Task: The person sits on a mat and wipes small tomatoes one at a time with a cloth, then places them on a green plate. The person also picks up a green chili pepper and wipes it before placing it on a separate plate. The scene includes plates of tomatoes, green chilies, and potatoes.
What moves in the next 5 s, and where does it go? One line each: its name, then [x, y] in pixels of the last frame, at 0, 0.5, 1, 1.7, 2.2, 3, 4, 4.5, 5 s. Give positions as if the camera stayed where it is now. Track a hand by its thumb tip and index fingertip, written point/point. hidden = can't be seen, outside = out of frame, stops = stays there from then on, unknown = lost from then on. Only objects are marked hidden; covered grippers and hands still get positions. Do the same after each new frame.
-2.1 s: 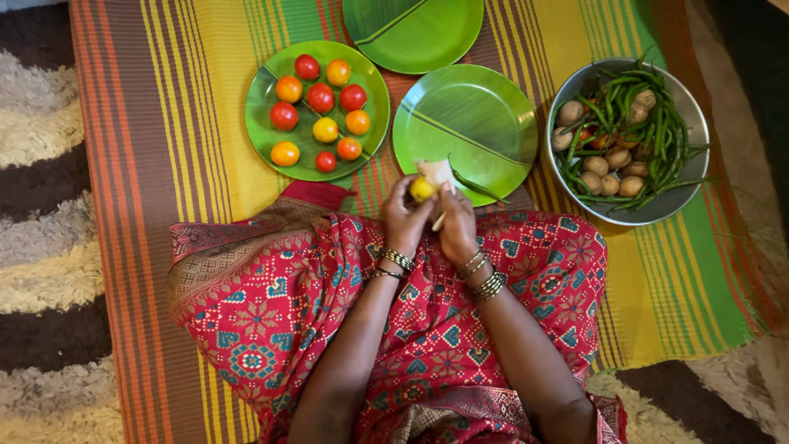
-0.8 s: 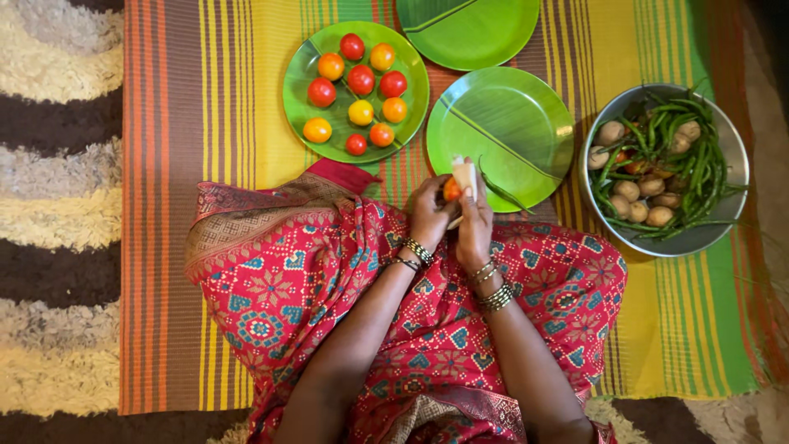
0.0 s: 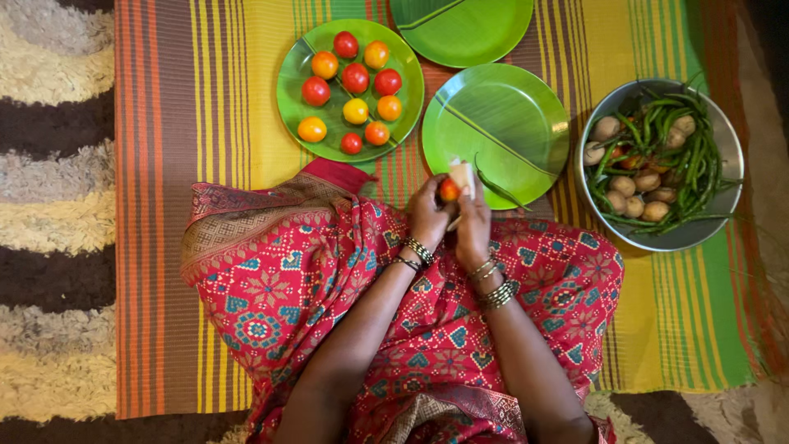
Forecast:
small red-yellow tomato: [449, 190] [457, 190] [458, 192] [464, 188] [458, 187] [458, 189] [455, 190] [453, 188] [458, 182]
small white cloth: [462, 178] [468, 175] [470, 174] [487, 172] [472, 172] [464, 177] [464, 178] [464, 177] [486, 184]
left hand: [461, 198]/[450, 175] [463, 201]/[458, 180] [464, 202]/[457, 179] [466, 199]/[460, 173] [465, 195]/[460, 173] [463, 190]/[458, 187] [462, 190]/[464, 188] [459, 188]/[462, 184] [464, 190]/[459, 171]
right hand: [465, 192]/[470, 175] [472, 185]/[472, 168] [476, 184]/[469, 171] [496, 180]/[485, 177] [479, 182]/[470, 168] [476, 182]/[461, 175] [477, 184]/[466, 170] [477, 184]/[464, 169] [515, 177]/[489, 163]

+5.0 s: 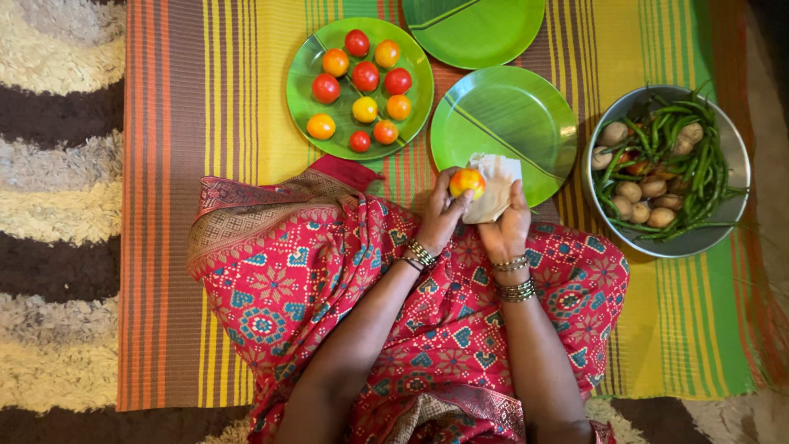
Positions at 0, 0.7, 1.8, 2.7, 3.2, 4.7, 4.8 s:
small red-yellow tomato: [466, 184] [441, 173] [469, 186] [460, 187] [458, 183] [473, 183] [472, 186]
small white cloth: [493, 186] [476, 187] [482, 180] [494, 178] [471, 175] [489, 169] [486, 172]
left hand: [472, 192]/[467, 172] [458, 182]/[432, 161] [478, 197]/[462, 172] [453, 187]/[458, 165] [466, 190]/[453, 173] [482, 200]/[469, 167] [481, 201]/[469, 168]
right hand: [522, 181]/[497, 165] [505, 182]/[481, 169] [502, 185]/[475, 174] [506, 183]/[496, 174] [471, 193]/[475, 165] [493, 185]/[486, 171] [491, 186]/[486, 169]

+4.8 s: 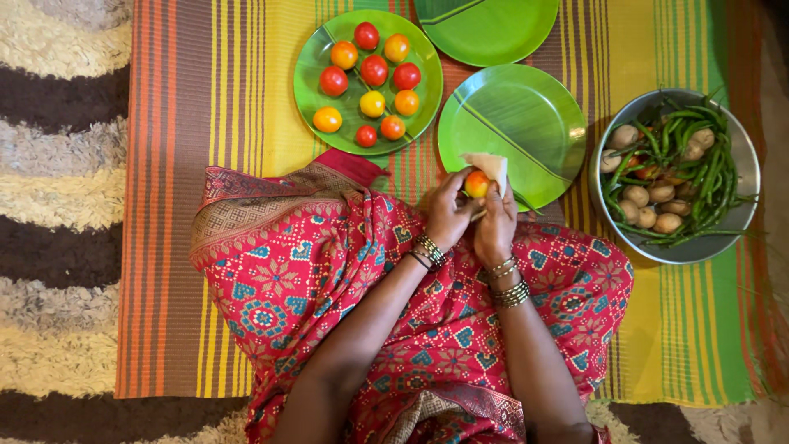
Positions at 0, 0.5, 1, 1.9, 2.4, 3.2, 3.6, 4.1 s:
small white cloth: [491, 170] [470, 176] [473, 176] [488, 176] [488, 175] [479, 172] stops
left hand: [485, 200]/[473, 166] [467, 196]/[462, 173] [473, 199]/[469, 178] [481, 208]/[474, 182] [482, 205]/[473, 178] [475, 192]/[465, 173] [476, 198]/[466, 174] [469, 198]/[469, 172]
right hand: [495, 184]/[491, 167] [469, 188]/[468, 173] [472, 186]/[468, 172] [494, 186]/[484, 171] [497, 185]/[487, 171] [487, 185]/[480, 168] [486, 184]/[481, 168] [474, 184]/[473, 167]

